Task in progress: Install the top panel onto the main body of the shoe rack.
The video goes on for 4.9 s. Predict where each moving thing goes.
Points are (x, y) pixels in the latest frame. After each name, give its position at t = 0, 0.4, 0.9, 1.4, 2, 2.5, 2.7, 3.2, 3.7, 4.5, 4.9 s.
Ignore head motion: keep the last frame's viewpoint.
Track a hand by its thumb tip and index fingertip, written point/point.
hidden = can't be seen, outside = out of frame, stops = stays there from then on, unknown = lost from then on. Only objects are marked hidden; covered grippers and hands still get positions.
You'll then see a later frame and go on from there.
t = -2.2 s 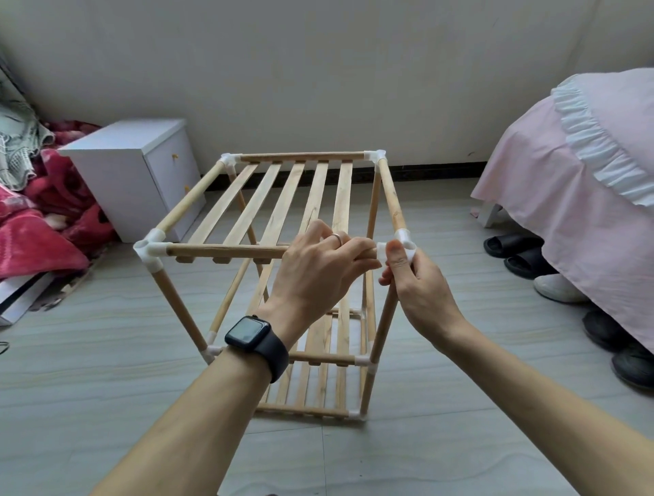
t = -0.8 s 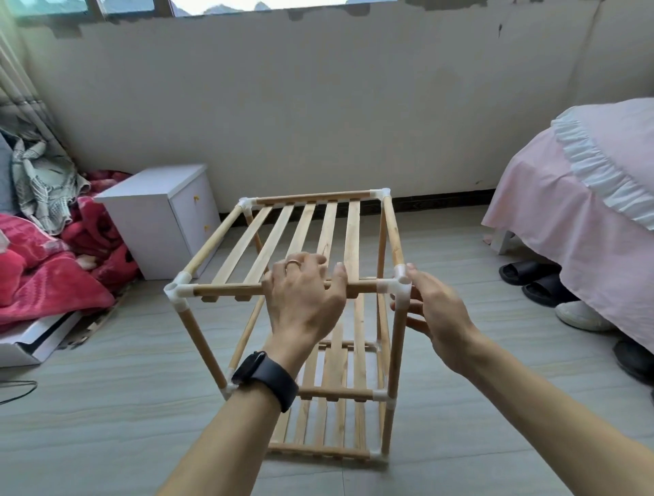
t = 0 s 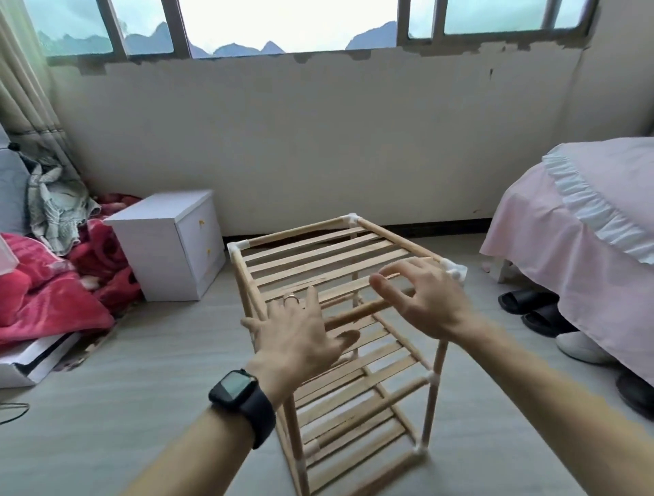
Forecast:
wooden slatted shoe rack: (342, 343) (335, 338) (335, 335) (333, 334) (335, 334) (335, 327) (332, 327) (338, 329) (314, 337) stops
left hand: (362, 332)/(318, 283) (302, 317)/(289, 285) (296, 303)/(288, 278) (287, 302)/(274, 285) (256, 266)/(251, 260) (238, 262)/(256, 266) (230, 258)/(254, 267) (234, 269)/(257, 262) (434, 319)/(396, 298) (405, 322)/(384, 302) (401, 314)/(386, 291)
right hand: (375, 275)/(374, 278) (359, 286)/(368, 274) (356, 275)/(376, 280) (364, 270)/(393, 291) (428, 246)/(412, 253) (435, 239)/(403, 252) (443, 238)/(408, 263) (455, 261)/(421, 260) (406, 330)/(382, 366) (384, 284)/(379, 296) (385, 279)/(377, 291)

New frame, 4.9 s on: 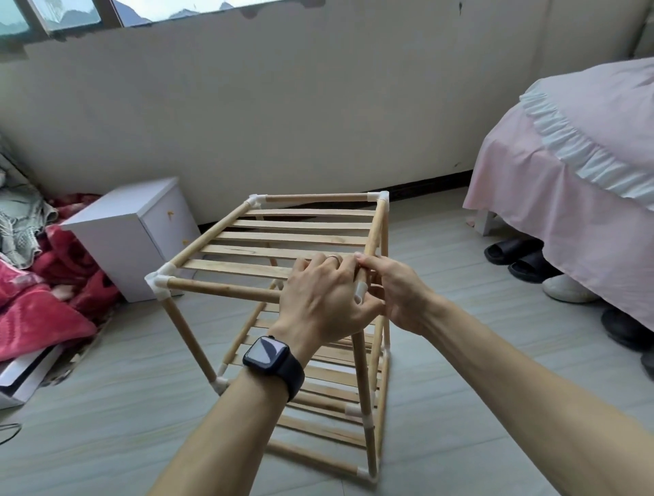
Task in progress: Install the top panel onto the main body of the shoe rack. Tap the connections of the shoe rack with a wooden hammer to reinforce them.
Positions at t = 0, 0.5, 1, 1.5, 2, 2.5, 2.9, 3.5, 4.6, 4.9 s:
wooden slatted shoe rack: (294, 319) (297, 323) (337, 332) (337, 332) (337, 332) (337, 332) (301, 311) (300, 314) (310, 342) (305, 339)
small wooden mallet (handle): outside outside outside (650, 460) (537, 442) (582, 340) (392, 207) (350, 222) (307, 281) (135, 370)
cylindrical wooden mallet head: (653, 442) (653, 442) (653, 442) (646, 436) (527, 413) (489, 355) (377, 270) (361, 276) (309, 234) (185, 298)
left hand: (371, 291)/(356, 266) (372, 284)/(356, 270) (468, 379)/(493, 344) (466, 475)/(459, 444) (470, 444)/(460, 406) (501, 334)/(490, 334) (308, 269)/(305, 260) (311, 276)/(300, 281) (255, 314)/(210, 278) (215, 339)/(230, 345)
right hand: (353, 253)/(347, 268) (359, 247)/(354, 267) (502, 384)/(503, 394) (620, 480)/outside (542, 477)/(533, 477) (576, 286)/(541, 309) (378, 165)/(386, 191) (365, 198)/(371, 213) (366, 278)/(362, 262) (279, 306)/(274, 306)

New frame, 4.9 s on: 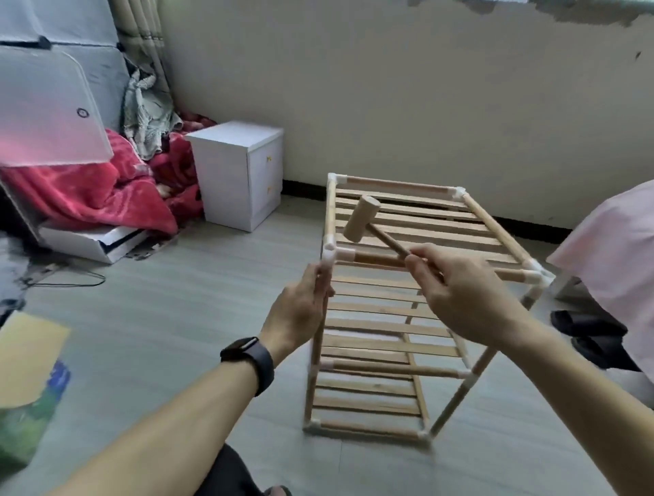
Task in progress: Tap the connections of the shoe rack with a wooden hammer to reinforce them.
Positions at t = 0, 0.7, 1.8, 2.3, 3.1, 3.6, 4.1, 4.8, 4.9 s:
wooden slatted shoe rack: (399, 302) (391, 302) (395, 300) (400, 296) (428, 312) (433, 314) (429, 313) (423, 305) (431, 312)
small wooden mallet (handle): (388, 240) (334, 238) (360, 232) (465, 227) (524, 239) (452, 223) (412, 267) (540, 252) (591, 272)
cylindrical wooden mallet head: (361, 218) (311, 223) (336, 207) (447, 195) (487, 213) (416, 181) (376, 238) (502, 218) (555, 235)
left hand: (327, 268)/(331, 280) (328, 271)/(331, 278) (329, 271)/(331, 275) (400, 299)/(395, 303) (343, 270)/(335, 260) (368, 289)/(367, 297) (369, 289)/(368, 292) (334, 267)/(320, 247) (364, 276)/(363, 228)
right hand: (406, 261)/(395, 260) (386, 250)/(378, 243) (390, 251)/(380, 245) (435, 242)/(429, 263) (494, 255)/(503, 275) (451, 235)/(431, 248) (425, 267)/(420, 286) (502, 280)/(484, 294) (556, 299)/(532, 310)

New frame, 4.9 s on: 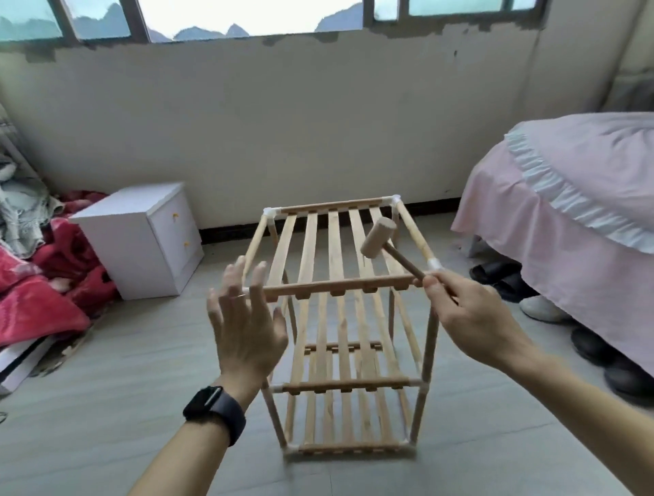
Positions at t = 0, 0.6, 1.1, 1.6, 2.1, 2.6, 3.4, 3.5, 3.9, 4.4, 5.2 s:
wooden slatted shoe rack: (339, 322) (356, 312) (358, 314) (338, 323) (296, 326) (291, 328) (328, 319) (338, 319) (364, 311) (359, 307) (356, 308)
small wooden mallet (handle): (402, 261) (488, 273) (481, 278) (349, 223) (232, 208) (234, 227) (344, 279) (371, 266) (441, 235) (370, 279) (369, 251)
cylindrical wooden mallet head: (377, 237) (456, 253) (450, 256) (324, 207) (225, 272) (227, 282) (325, 248) (357, 241) (434, 202) (356, 247) (348, 231)
left hand: (280, 308)/(261, 265) (385, 288)/(393, 272) (383, 289)/(394, 269) (286, 299)/(244, 262) (242, 308)/(249, 307) (245, 313)/(250, 309) (282, 322)/(283, 321) (324, 330)/(323, 327) (328, 291)/(332, 272) (271, 278)/(264, 261) (328, 300)/(326, 296)
right hand: (426, 276)/(414, 290) (517, 281)/(507, 291) (506, 288)/(499, 298) (376, 261)/(352, 229) (225, 192)/(227, 209) (229, 219)/(232, 234) (324, 285)/(334, 286) (349, 270)/(363, 273) (431, 254)/(422, 232) (358, 313)/(349, 264) (379, 264)/(376, 272)

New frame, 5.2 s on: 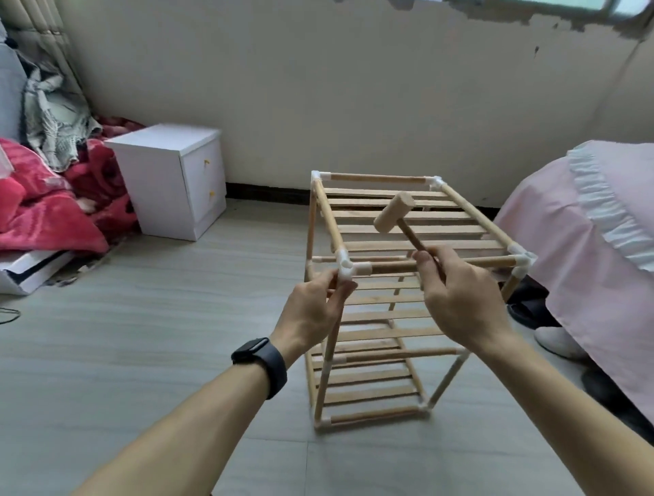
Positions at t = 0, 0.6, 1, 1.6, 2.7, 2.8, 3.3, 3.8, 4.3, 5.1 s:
wooden slatted shoe rack: (388, 295) (377, 291) (380, 291) (383, 292) (354, 280) (354, 280) (344, 286) (342, 286) (348, 290) (357, 298)
small wooden mallet (handle): (412, 237) (373, 262) (404, 218) (374, 271) (432, 231) (448, 225) (514, 222) (567, 185) (512, 221) (384, 249)
cylindrical wooden mallet head: (393, 212) (346, 247) (386, 185) (350, 251) (420, 214) (440, 202) (478, 260) (480, 220) (457, 264) (372, 223)
left hand: (354, 280)/(350, 275) (350, 288)/(347, 283) (350, 287)/(347, 284) (349, 287)/(346, 286) (391, 281)/(378, 272) (399, 277)/(381, 269) (421, 282)/(408, 269) (419, 281)/(406, 267) (412, 282)/(408, 259) (292, 264)/(263, 243)
right hand: (420, 254)/(413, 262) (387, 271)/(386, 280) (403, 254)/(397, 256) (384, 284)/(385, 291) (443, 240)/(430, 228) (458, 237)/(438, 221) (502, 209)/(493, 228) (548, 180)/(520, 196) (496, 219)/(483, 231) (390, 271)/(386, 238)

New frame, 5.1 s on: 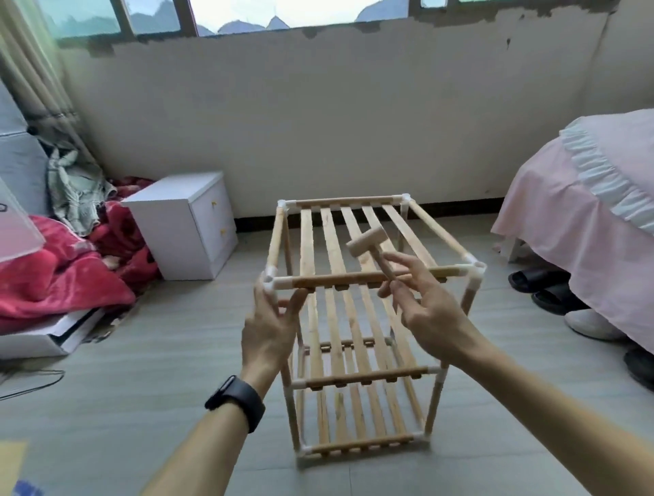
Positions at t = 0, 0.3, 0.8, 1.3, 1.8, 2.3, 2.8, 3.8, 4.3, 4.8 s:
wooden slatted shoe rack: (360, 315) (373, 317) (369, 315) (367, 316) (369, 315) (368, 314) (368, 314) (365, 308) (361, 299) (363, 288)
small wooden mallet (handle): (382, 264) (367, 265) (353, 286) (354, 285) (354, 287) (352, 288) (353, 311) (382, 252) (383, 251) (398, 231)
cylindrical wooden mallet head: (367, 241) (348, 240) (332, 267) (334, 269) (332, 272) (330, 269) (328, 266) (370, 283) stops
left hand: (300, 291)/(272, 275) (347, 305)/(345, 297) (342, 306)/(344, 319) (341, 307)/(340, 318) (338, 306)/(335, 308) (334, 307)/(331, 311) (330, 303)/(327, 309) (293, 292)/(290, 297) (281, 278)/(273, 285) (381, 309)/(374, 290)
right hand: (391, 284)/(382, 254) (379, 281)/(370, 293) (374, 292)/(365, 294) (377, 293)/(368, 289) (378, 293)/(371, 300) (369, 297)/(368, 307) (365, 308)/(365, 322) (390, 264)/(383, 266) (390, 260)/(381, 260) (411, 228)/(405, 231)

